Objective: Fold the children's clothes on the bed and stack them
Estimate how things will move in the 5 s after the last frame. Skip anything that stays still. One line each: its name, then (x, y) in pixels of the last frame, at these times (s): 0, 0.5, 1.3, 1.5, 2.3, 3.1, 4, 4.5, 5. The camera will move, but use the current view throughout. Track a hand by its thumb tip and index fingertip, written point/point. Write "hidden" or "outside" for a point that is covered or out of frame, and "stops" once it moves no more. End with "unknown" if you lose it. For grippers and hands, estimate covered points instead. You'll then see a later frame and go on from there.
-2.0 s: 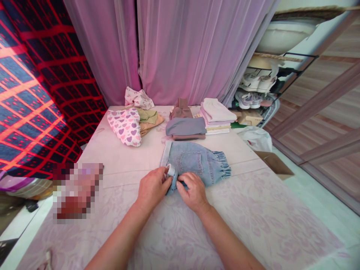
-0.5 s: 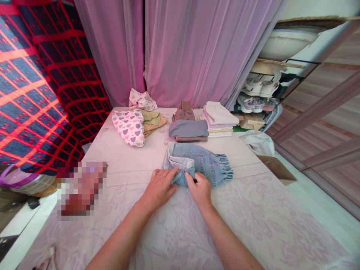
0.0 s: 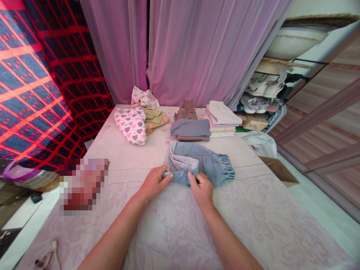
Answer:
left hand: (172, 175)/(170, 175) (182, 184)/(187, 181) (178, 184)/(185, 178) (178, 184)/(184, 178) (179, 196)/(181, 193) (166, 171)/(168, 169) (169, 178)/(168, 171) (169, 179)/(167, 176) (173, 180)/(170, 173)
right hand: (190, 173)/(191, 183) (188, 172)/(192, 185) (190, 167)/(183, 166) (181, 166)/(180, 166) (159, 160)/(159, 164) (191, 174)/(188, 171) (185, 172)/(182, 162) (186, 173)/(182, 178) (181, 174)/(178, 175)

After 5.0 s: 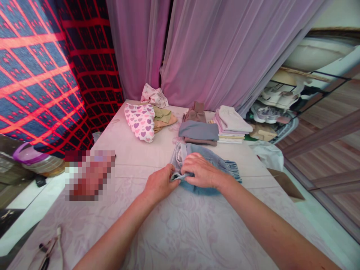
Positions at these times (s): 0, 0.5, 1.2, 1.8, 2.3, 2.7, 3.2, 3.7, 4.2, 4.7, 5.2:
left hand: (178, 180)/(175, 173) (176, 173)/(175, 178) (177, 178)/(174, 179) (174, 175)/(174, 174) (176, 174)/(176, 179) (177, 179)/(180, 177) (173, 174)/(175, 172) (186, 187)/(189, 171) (188, 185)/(192, 173) (190, 185)/(192, 178) (180, 177)/(180, 167)
right hand: (187, 176)/(184, 176) (187, 179)/(190, 182) (180, 166)/(187, 169) (193, 163)/(185, 164) (191, 163)/(187, 164) (187, 179)/(178, 172) (192, 163)/(189, 162) (197, 164)/(195, 165) (204, 182)/(200, 181) (196, 176)/(191, 175) (197, 170)/(197, 171)

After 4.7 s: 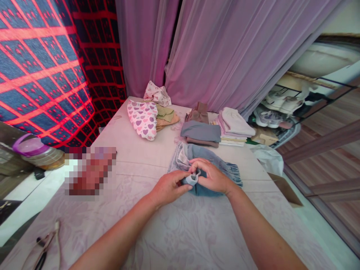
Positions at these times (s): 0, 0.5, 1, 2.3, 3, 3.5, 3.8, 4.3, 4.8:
left hand: (191, 187)/(193, 180) (181, 178)/(181, 168) (181, 182)/(184, 176) (184, 183)/(185, 172) (188, 189)/(192, 173) (182, 189)/(185, 187) (178, 179)/(178, 181) (181, 180)/(180, 173) (181, 177)/(178, 180)
right hand: (197, 178)/(192, 176) (199, 172)/(198, 173) (200, 167)/(201, 168) (202, 167)/(196, 163) (197, 166)/(199, 167) (186, 167)/(187, 166) (180, 167)/(182, 168) (195, 158)/(190, 157) (191, 159)/(187, 159)

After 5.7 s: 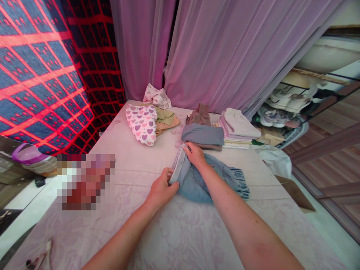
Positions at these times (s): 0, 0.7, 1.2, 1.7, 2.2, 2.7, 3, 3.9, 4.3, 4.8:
light blue denim shorts: (207, 176) (207, 176) (208, 176) (210, 176) (208, 175) (203, 175) (204, 173) (219, 182) (223, 178) (209, 135)
left hand: (176, 184)/(175, 176) (174, 185)/(177, 174) (178, 182)/(179, 171) (178, 179)/(179, 171) (194, 173)/(191, 162) (180, 168)/(179, 159) (178, 173)/(169, 169) (182, 168)/(175, 160) (186, 180)/(189, 161) (195, 109)/(185, 101)

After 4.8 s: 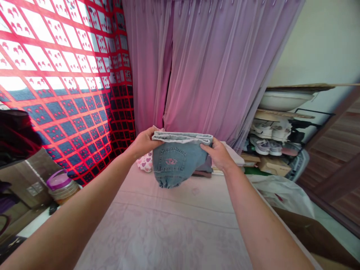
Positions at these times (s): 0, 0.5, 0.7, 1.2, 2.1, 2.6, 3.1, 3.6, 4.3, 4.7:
light blue denim shorts: (177, 159) (169, 204) (169, 194) (168, 191) (171, 189) (168, 186) (172, 158) (194, 160) stops
left hand: (165, 144)/(162, 140) (150, 233)/(150, 230) (152, 206)/(151, 202) (154, 177)/(151, 172) (170, 192)/(170, 178) (162, 202)/(171, 186) (173, 151)/(171, 154) (195, 169)/(199, 159) (204, 163)/(199, 154) (200, 164)/(197, 157)
right hand: (200, 146)/(200, 140) (191, 225)/(189, 221) (190, 202)/(187, 196) (185, 181)/(184, 175) (196, 183)/(191, 182) (213, 184)/(205, 185) stops

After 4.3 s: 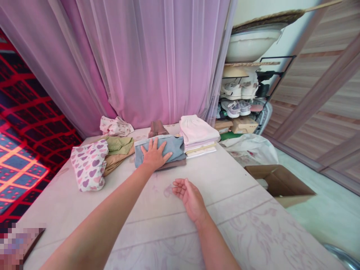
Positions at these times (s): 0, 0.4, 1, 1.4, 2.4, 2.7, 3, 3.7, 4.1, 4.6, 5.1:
white heart-print garment: (89, 165) (89, 165) (89, 165) (89, 165) (89, 165) (89, 165) (89, 165) (89, 165) (89, 165) (89, 165) (55, 255)
left hand: (172, 153)/(166, 142) (169, 154)/(166, 145) (180, 158)/(181, 151) (162, 151)/(160, 140) (129, 198)/(129, 184) (129, 196)/(131, 187) (129, 197)/(132, 188) (116, 236)/(116, 217) (115, 238)/(115, 218) (107, 198)/(103, 185) (126, 216)/(136, 202)
right hand: (186, 179)/(176, 182) (185, 179)/(176, 182) (185, 179)/(176, 182) (184, 179)/(176, 182) (182, 183)/(177, 183) (182, 184)/(178, 183) (183, 183)/(180, 181) (174, 192)/(175, 189) (176, 198)/(174, 193) (174, 195)/(173, 193) (170, 200)/(170, 194)

